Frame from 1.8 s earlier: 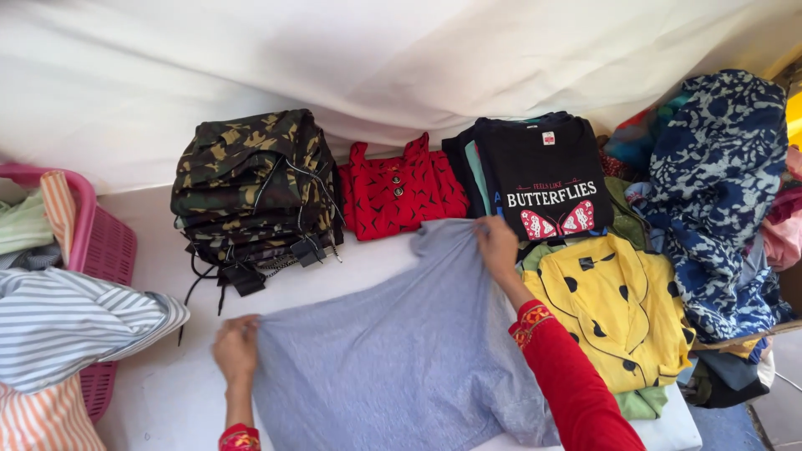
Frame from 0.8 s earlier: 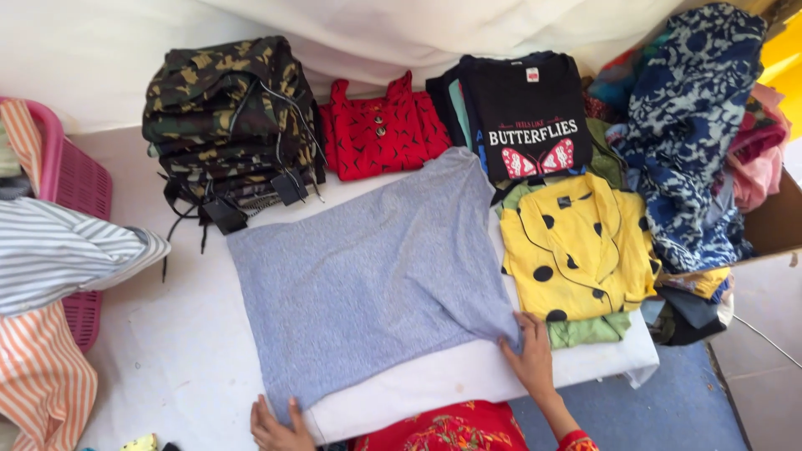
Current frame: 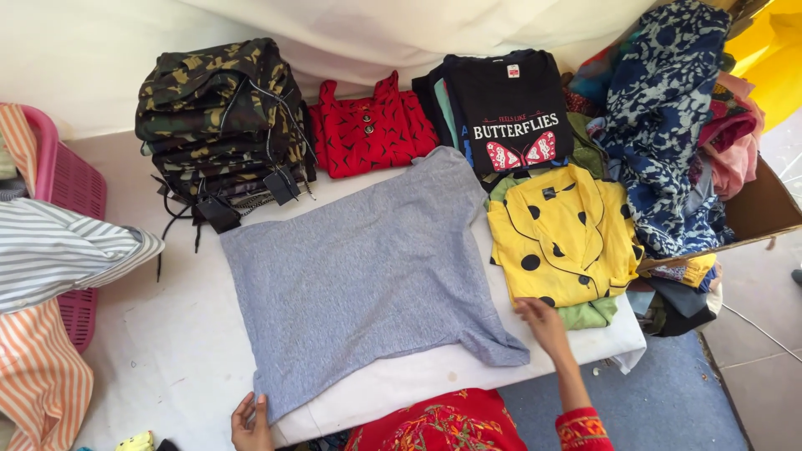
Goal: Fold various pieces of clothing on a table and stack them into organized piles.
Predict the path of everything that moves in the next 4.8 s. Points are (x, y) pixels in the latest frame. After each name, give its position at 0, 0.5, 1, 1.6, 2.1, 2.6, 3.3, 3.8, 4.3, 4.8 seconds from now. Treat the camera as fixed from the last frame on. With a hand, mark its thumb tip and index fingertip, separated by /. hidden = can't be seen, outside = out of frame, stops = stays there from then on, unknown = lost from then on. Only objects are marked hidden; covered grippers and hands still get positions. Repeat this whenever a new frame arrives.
grey-blue printed T-shirt: (363, 278) (367, 284) (366, 283) (366, 285) (366, 283) (366, 281) (364, 283) (363, 284) (368, 248) (361, 177)
left hand: (263, 395)/(248, 393) (264, 394)/(251, 395) (264, 390)/(253, 393) (263, 392)/(252, 398) (262, 393)/(249, 397) (274, 402)/(250, 403) (266, 404)/(243, 407) (265, 403)/(249, 405) (207, 342)/(200, 336) (160, 275)/(141, 267)
right hand: (519, 306)/(515, 298) (496, 313)/(495, 303) (484, 288)/(496, 265) (508, 268)/(491, 270) (513, 277)/(527, 262) (469, 361)/(479, 331) (534, 335)/(535, 315) (493, 320)/(472, 294) (526, 221)/(515, 215) (609, 149)/(597, 149)

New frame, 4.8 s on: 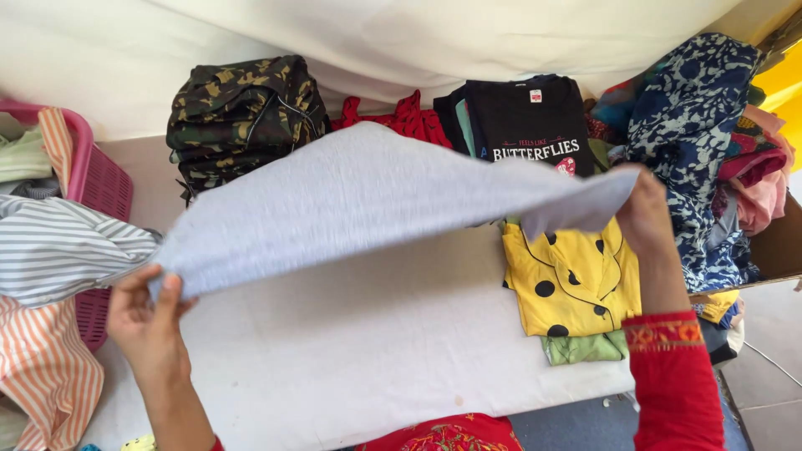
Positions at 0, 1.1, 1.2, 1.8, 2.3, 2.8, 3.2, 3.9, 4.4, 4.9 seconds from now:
grey-blue printed T-shirt: (376, 194) (373, 283) (371, 284) (374, 296) (373, 301) (386, 308) (373, 285) (363, 279) (363, 282) (376, 281)
left hand: (177, 280)/(159, 272) (229, 372)/(222, 364) (241, 366)/(232, 352) (244, 431)/(247, 416) (219, 332)/(218, 324) (277, 253)/(264, 230) (261, 238)/(246, 228) (308, 349)/(289, 328) (456, 339)/(447, 327) (388, 366)/(382, 359)
right hand: (626, 177)/(613, 176) (505, 292)/(505, 297) (503, 285)/(502, 293) (535, 338)/(527, 335) (495, 256)/(495, 248) (446, 222)/(430, 198) (452, 193)/(441, 173) (455, 277)/(465, 249) (473, 340)/(482, 302) (507, 379)/(476, 351)

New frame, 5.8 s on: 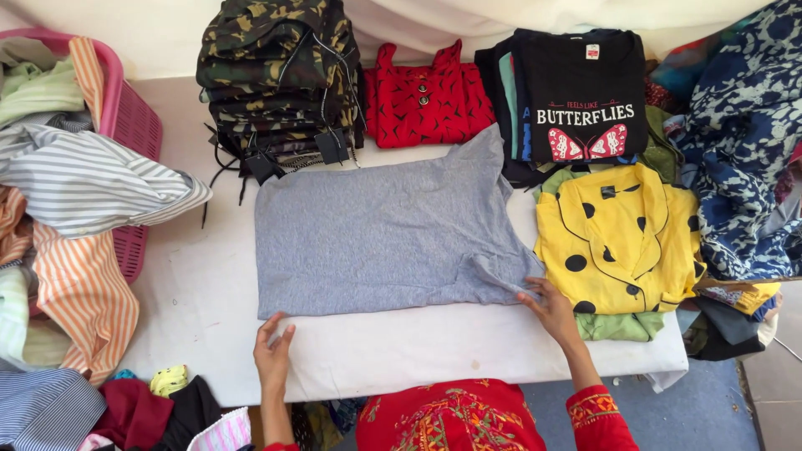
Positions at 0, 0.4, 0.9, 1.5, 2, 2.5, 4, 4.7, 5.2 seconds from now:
grey-blue printed T-shirt: (395, 236) (391, 233) (389, 263) (391, 250) (391, 249) (391, 266) (391, 267) (388, 275) (388, 275)
left hand: (287, 326)/(276, 314) (285, 294)/(266, 283) (262, 379)/(258, 366) (265, 345)/(239, 339) (276, 331)/(264, 330) (270, 352)/(245, 345) (429, 337)/(425, 305) (466, 265)/(457, 239) (462, 258)/(449, 244)
right hand: (523, 295)/(530, 282) (529, 283)/(528, 283) (532, 347)/(530, 333) (518, 302)/(524, 288) (524, 291)/(537, 285) (535, 297)/(539, 282) (489, 292)/(502, 264) (487, 252)/(498, 241) (500, 245)/(514, 238)

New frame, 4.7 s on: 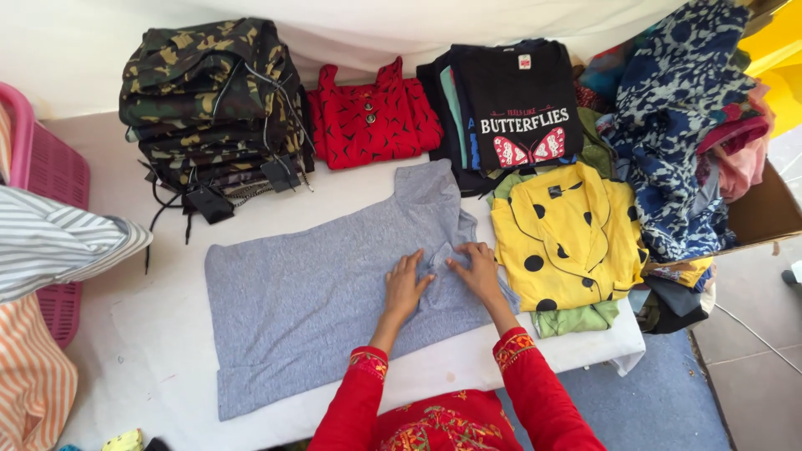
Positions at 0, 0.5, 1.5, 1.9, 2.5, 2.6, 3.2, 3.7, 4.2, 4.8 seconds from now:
grey-blue printed T-shirt: (353, 294) (353, 295) (353, 298) (352, 293) (358, 294) (359, 299) (360, 311) stops
left hand: (430, 275)/(419, 250) (426, 269)/(412, 256) (277, 327)/(250, 305) (247, 259)/(235, 240) (235, 282)/(231, 277) (226, 296)/(226, 290) (293, 288)/(281, 267) (304, 286)/(280, 264) (302, 286)/(276, 266) (228, 330)/(201, 320)
right hand: (449, 260)/(459, 248) (462, 252)/(474, 243) (430, 294)/(431, 262) (432, 208)/(422, 187) (441, 197)/(433, 187) (449, 218)/(442, 212) (479, 231)/(467, 207) (493, 208)/(488, 196) (456, 228)/(484, 200) (431, 265)/(450, 233)

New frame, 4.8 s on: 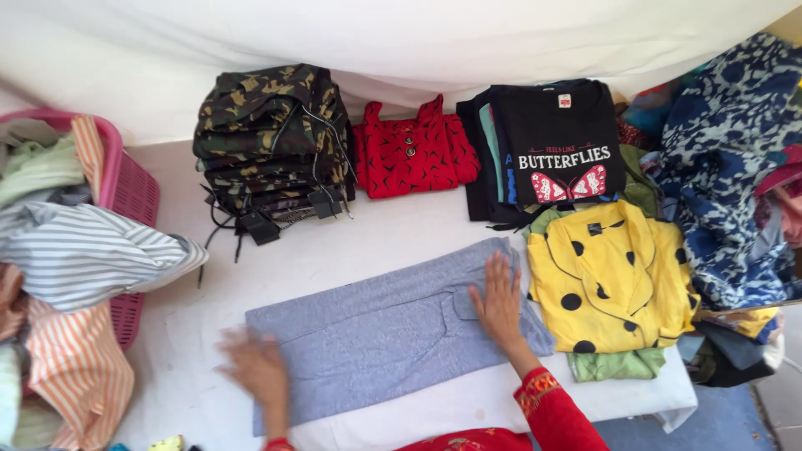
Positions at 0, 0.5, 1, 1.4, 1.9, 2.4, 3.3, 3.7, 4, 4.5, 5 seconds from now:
grey-blue printed T-shirt: (396, 333) (396, 333) (396, 333) (403, 332) (427, 325) (429, 325) (425, 323) (427, 320) (428, 321) (422, 319) (446, 315)
left hand: (276, 342)/(253, 331) (334, 369)/(309, 343) (269, 364)/(234, 367) (276, 351)/(262, 359) (343, 342)/(329, 334) (320, 343)/(320, 320) (360, 377)/(339, 356) (348, 398)/(340, 390) (341, 401)/(329, 389) (334, 380)/(308, 380) (398, 376)/(392, 359)
right hand: (469, 291)/(489, 260) (469, 326)/(481, 291) (470, 323)/(482, 290) (469, 324)/(481, 290) (470, 324)/(482, 291) (469, 324)/(481, 291) (469, 322)/(481, 290) (470, 322)/(482, 290) (470, 323)/(482, 291) (399, 323)/(399, 310) (358, 306)/(346, 282)

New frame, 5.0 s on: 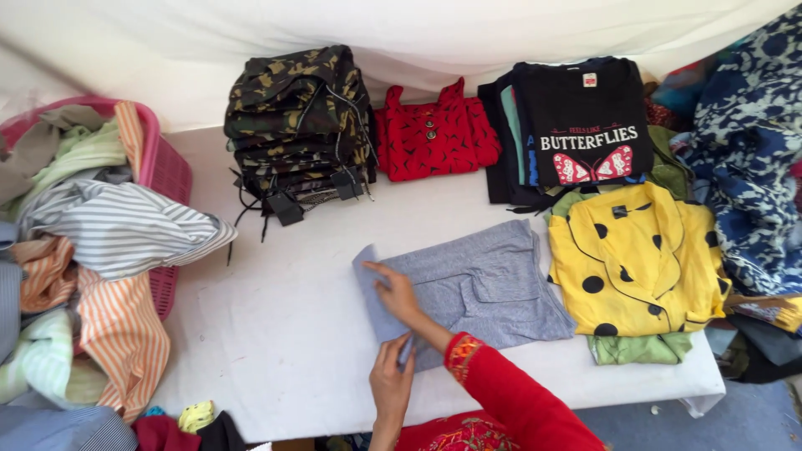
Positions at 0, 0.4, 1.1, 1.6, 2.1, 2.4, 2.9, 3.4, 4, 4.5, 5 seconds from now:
grey-blue printed T-shirt: (461, 293) (482, 287) (489, 281) (490, 282) (490, 282) (490, 282) (490, 282) (490, 282) (488, 285) (492, 285) (539, 322)
left hand: (413, 350)/(407, 334) (519, 355)/(518, 328) (454, 353)/(471, 330) (468, 273)/(456, 245) (458, 274)/(445, 248) (460, 295)/(450, 270) (477, 323)/(461, 292) (460, 271)/(445, 244) (439, 254)/(416, 232) (456, 254)/(448, 250) (579, 370)/(582, 347)
right hand: (376, 284)/(365, 260) (506, 252)/(504, 227) (538, 297)/(554, 277) (479, 255)/(488, 228) (491, 249)/(509, 221) (475, 273)/(483, 245) (505, 294)/(523, 267) (479, 258)/(493, 229) (503, 248)/(520, 221) (523, 286)/(527, 272) (571, 299)/(572, 289)

